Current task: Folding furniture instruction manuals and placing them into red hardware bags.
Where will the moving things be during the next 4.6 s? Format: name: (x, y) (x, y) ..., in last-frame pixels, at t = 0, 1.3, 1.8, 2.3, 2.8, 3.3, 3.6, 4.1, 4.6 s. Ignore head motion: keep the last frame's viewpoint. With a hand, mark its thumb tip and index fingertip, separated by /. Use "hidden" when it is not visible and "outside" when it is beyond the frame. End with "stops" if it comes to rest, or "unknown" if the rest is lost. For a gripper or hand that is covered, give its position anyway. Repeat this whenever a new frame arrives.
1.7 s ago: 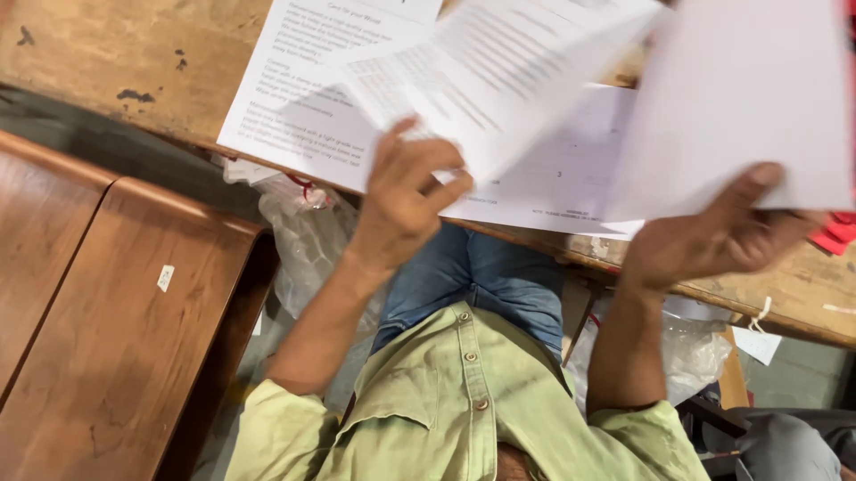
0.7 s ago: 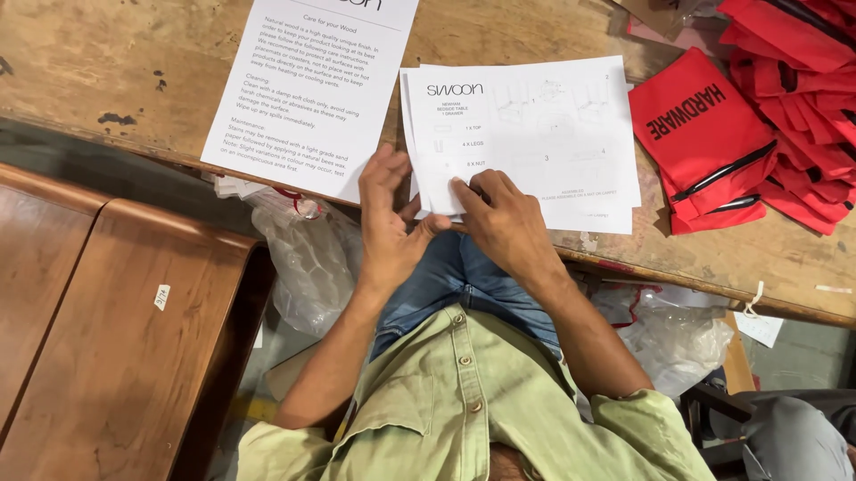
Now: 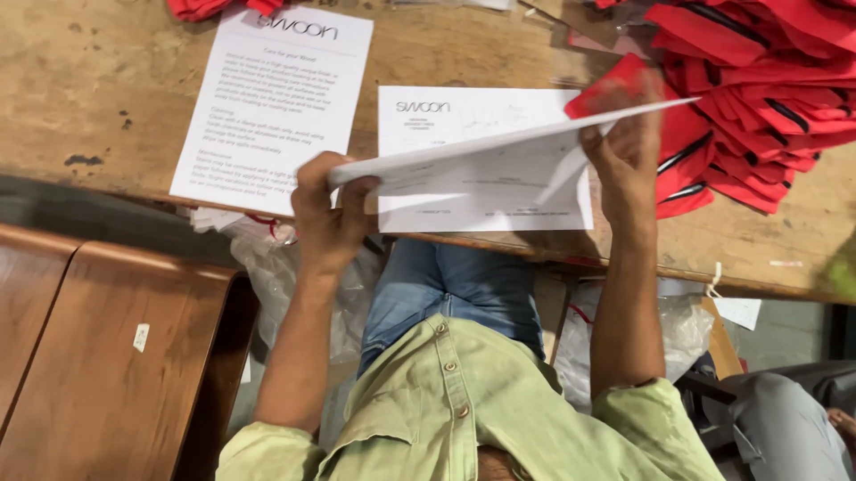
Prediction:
white instruction manual sheets: (502, 150) (458, 95) (437, 128) (422, 100) (444, 143) (436, 145) (434, 143) (439, 149) (428, 176)
right hand: (586, 134)/(640, 73) (521, 124)/(541, 79) (527, 127)/(541, 77) (532, 109)/(559, 72) (554, 138)/(590, 86) (532, 183)/(560, 110) (534, 183)/(562, 111) (544, 180)/(581, 105) (501, 204)/(478, 163)

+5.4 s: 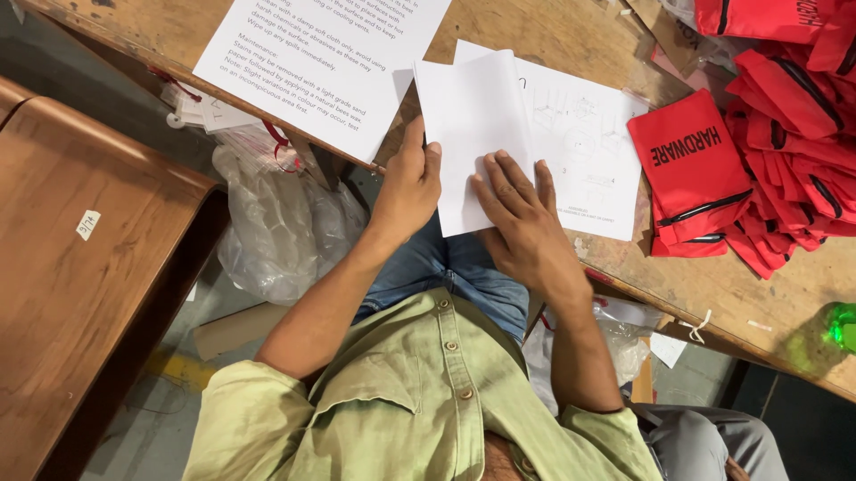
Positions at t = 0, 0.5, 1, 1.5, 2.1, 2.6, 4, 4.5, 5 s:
white instruction manual sheets: (475, 140) (480, 159) (485, 159) (488, 156) (515, 94) (541, 66) (529, 113) (521, 121) (518, 122)
left hand: (436, 144)/(436, 117) (438, 147)/(423, 94) (435, 155)/(434, 90) (438, 146)/(434, 86) (440, 103)/(493, 16) (531, 179)/(548, 131) (521, 207)/(527, 183) (524, 207)/(521, 177) (523, 211)/(518, 177)
right hand: (490, 229)/(476, 176) (491, 152)/(502, 102) (494, 125)/(511, 77) (509, 235)/(529, 186) (562, 105)/(569, 60) (538, 115)/(556, 85) (570, 177)/(539, 123) (543, 172)/(519, 132) (540, 176)/(514, 139)

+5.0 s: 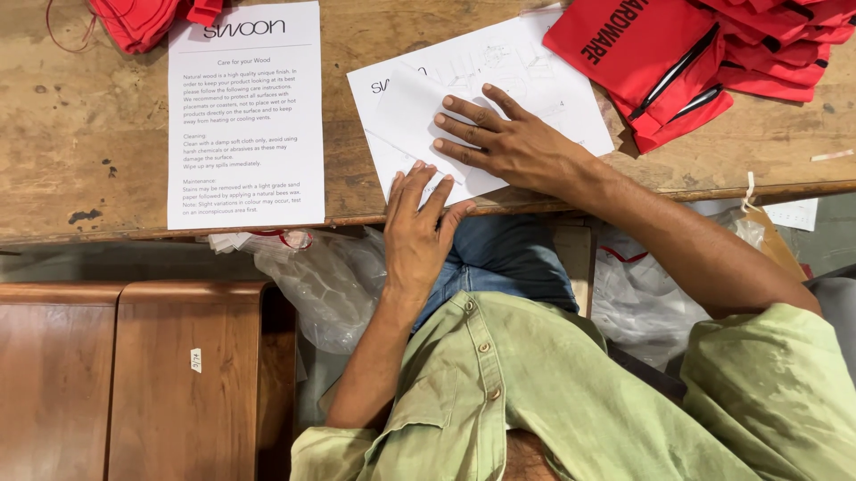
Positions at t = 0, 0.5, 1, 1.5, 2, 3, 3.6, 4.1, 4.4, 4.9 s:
white instruction manual sheets: (425, 131) (424, 131) (429, 118) (436, 117) (439, 122) (453, 126) (442, 129) (427, 142) (424, 141) (399, 144)
red hardware bag: (138, 19) (138, 19) (138, 19) (138, 19) (138, 19) (138, 19) (138, 19) (138, 19) (138, 19) outside
left hand: (472, 207)/(451, 179) (472, 206)/(451, 174) (479, 171)/(455, 171) (486, 169)/(501, 106) (482, 170)/(495, 113) (442, 120)/(403, 78) (429, 121)/(387, 89) (387, 127)/(377, 121) (386, 129)/(377, 119) (379, 126)/(374, 126)
right hand: (478, 162)/(434, 144) (475, 167)/(435, 147) (510, 116)/(504, 50) (534, 154)/(504, 114) (526, 144)/(504, 104) (447, 94)/(412, 55) (473, 124)/(475, 89) (443, 83)/(436, 81) outside outside

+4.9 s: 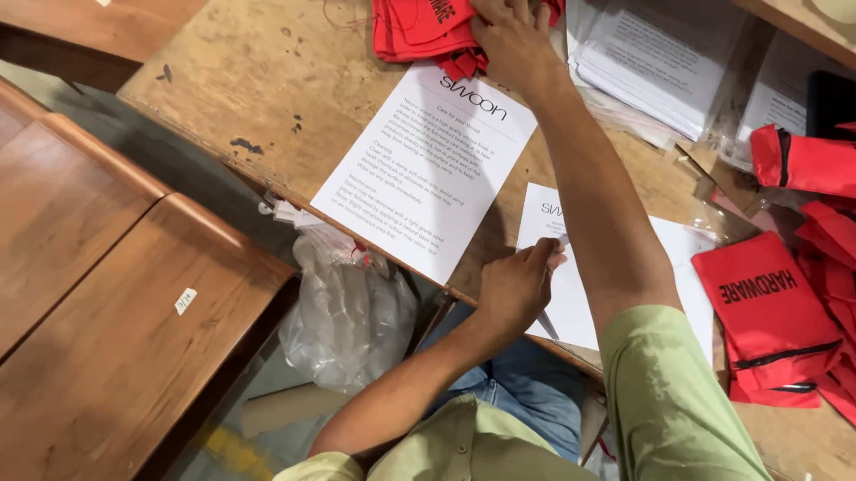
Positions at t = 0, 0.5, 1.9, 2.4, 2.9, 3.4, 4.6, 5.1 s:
white instruction manual sheets: (568, 281) (596, 298) (593, 361) (705, 352) (725, 314) (693, 340) (686, 342) (660, 332)
red hardware bag: (428, 19) (703, 91) (629, 253) (646, 244) (615, 241) (652, 271) (611, 251) (594, 238)
left hand: (563, 257)/(556, 253) (558, 267)/(562, 257) (564, 317)/(596, 298) (659, 313)/(688, 287) (671, 293)/(666, 288) (654, 320)/(669, 325) (636, 303)/(633, 297) (641, 281)/(631, 274)
right hand: (492, 49)/(483, 29) (795, 102)/(800, 103) (635, 270)/(676, 241) (742, 381)/(795, 320) (728, 341)/(722, 326) (708, 309)/(689, 303) (682, 363)/(694, 339) (672, 347)/(674, 330)

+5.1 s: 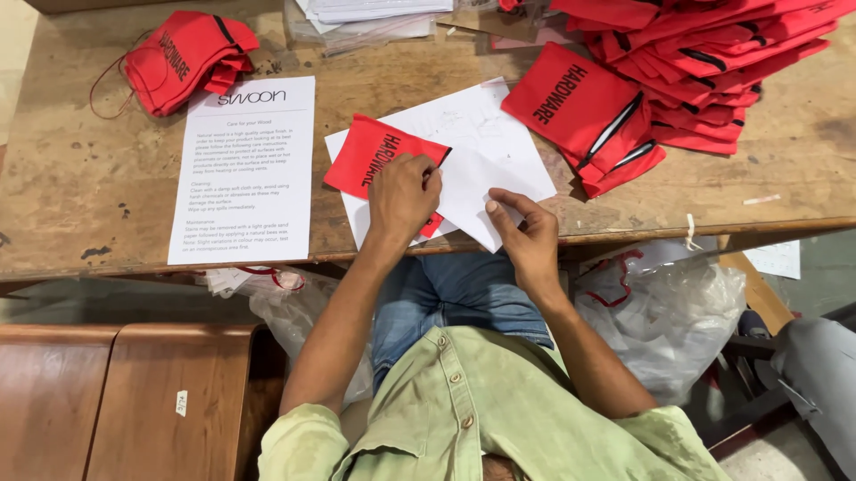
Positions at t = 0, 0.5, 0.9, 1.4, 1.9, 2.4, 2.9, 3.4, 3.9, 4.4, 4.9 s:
white instruction manual sheets: (479, 200) (473, 204) (471, 209) (471, 220) (466, 199) (487, 201) (485, 216) (514, 202) (498, 197) (498, 206) hidden
red hardware bag: (381, 163) (382, 150) (396, 146) (407, 142) (409, 148) (414, 155) (420, 161) (439, 151) (423, 141) (444, 162) (439, 155)
left hand: (438, 172)/(430, 172) (437, 145)/(435, 141) (445, 176)/(451, 164) (461, 175)/(471, 165) (430, 202)/(421, 181) (465, 185)/(450, 154) (466, 185)/(474, 159) (469, 219)/(476, 190) (458, 206)/(465, 180) (472, 213)/(479, 194) (470, 214)/(481, 188)
right hand: (490, 206)/(490, 192) (485, 218)/(480, 204) (481, 216)/(476, 203) (482, 219)/(470, 207) (483, 211)/(476, 196) (492, 216)/(482, 199) (482, 230)/(470, 215) (500, 209)/(497, 191) (499, 218)/(537, 168) (496, 213)/(511, 178) (487, 199)/(489, 185)

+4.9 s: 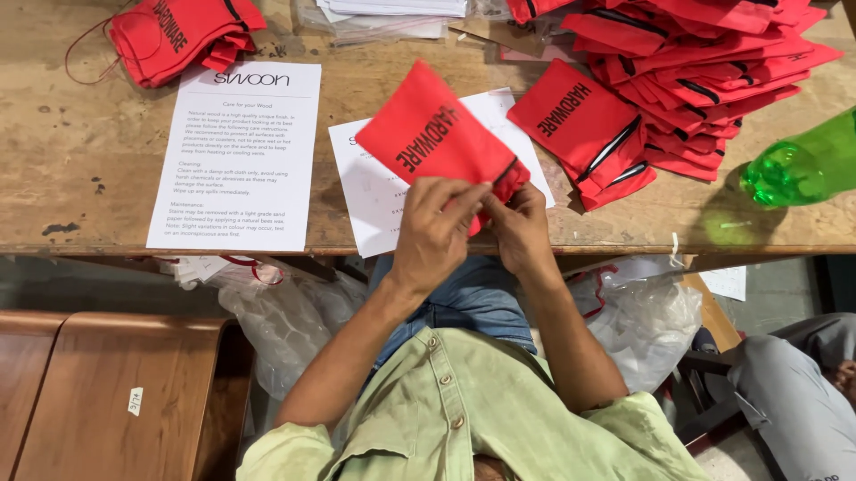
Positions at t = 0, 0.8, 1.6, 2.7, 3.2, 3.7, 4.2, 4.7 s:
red hardware bag: (439, 144) (686, 9) hidden hidden hidden hidden hidden hidden
assembly instruction sheet: (395, 187) (395, 187) (395, 187) (435, 137) (456, 152) (433, 151) (437, 148) (448, 133)
wood care sheet: (238, 154) (238, 154) (238, 154) (238, 154) (238, 154) (238, 154) (258, 170) (258, 162)
left hand: (471, 205)/(483, 179) (429, 204)/(429, 172) (404, 225)/(410, 207) (369, 218)/(380, 204) (415, 333)/(422, 311) (317, 266)/(314, 218) (305, 249)/(297, 215) (299, 242)/(286, 227)
right hand: (481, 192)/(484, 178) (715, 33)/(719, 6) (706, 415)/(680, 400) (494, 253)/(509, 189) (471, 184)/(466, 173) (484, 180)/(486, 174) (483, 177)/(486, 177) (496, 171)/(493, 166)

